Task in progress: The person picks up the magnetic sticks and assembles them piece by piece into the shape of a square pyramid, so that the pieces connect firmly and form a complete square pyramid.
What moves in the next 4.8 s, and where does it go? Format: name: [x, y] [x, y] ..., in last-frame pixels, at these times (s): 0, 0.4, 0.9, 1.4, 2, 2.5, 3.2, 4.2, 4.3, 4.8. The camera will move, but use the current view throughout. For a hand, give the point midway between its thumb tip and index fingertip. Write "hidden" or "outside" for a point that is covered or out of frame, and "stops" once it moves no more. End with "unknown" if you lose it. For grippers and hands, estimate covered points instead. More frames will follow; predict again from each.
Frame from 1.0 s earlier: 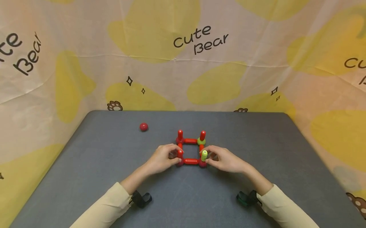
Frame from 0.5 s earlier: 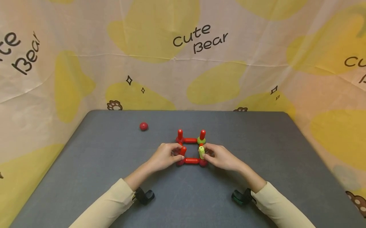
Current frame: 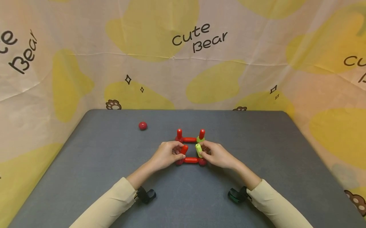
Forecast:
red magnetic stick: [180, 134] [180, 134] [180, 134] [180, 134] [180, 134] [183, 137] [186, 140] stops
red magnetic stick: [202, 134] [202, 134] [202, 134] [202, 134] [202, 134] [198, 137] [196, 140] stops
left hand: [183, 153] [183, 152] [183, 150] [174, 133] [180, 134] [183, 138] [185, 140] [185, 141] [185, 141] [177, 137]
right hand: [196, 151] [195, 151] [196, 150] [203, 134] [198, 135] [195, 139] [193, 141] [202, 140] [200, 142] [199, 143]

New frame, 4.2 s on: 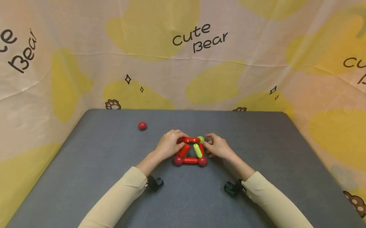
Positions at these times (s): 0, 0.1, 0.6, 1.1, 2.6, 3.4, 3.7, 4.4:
red magnetic ball: [142, 126] [142, 126] [142, 126] hidden [161, 127] [187, 137] [190, 139] [190, 141]
left hand: [184, 141] [184, 141] [177, 137] [153, 120] [161, 127] [187, 139] [190, 140] [190, 142]

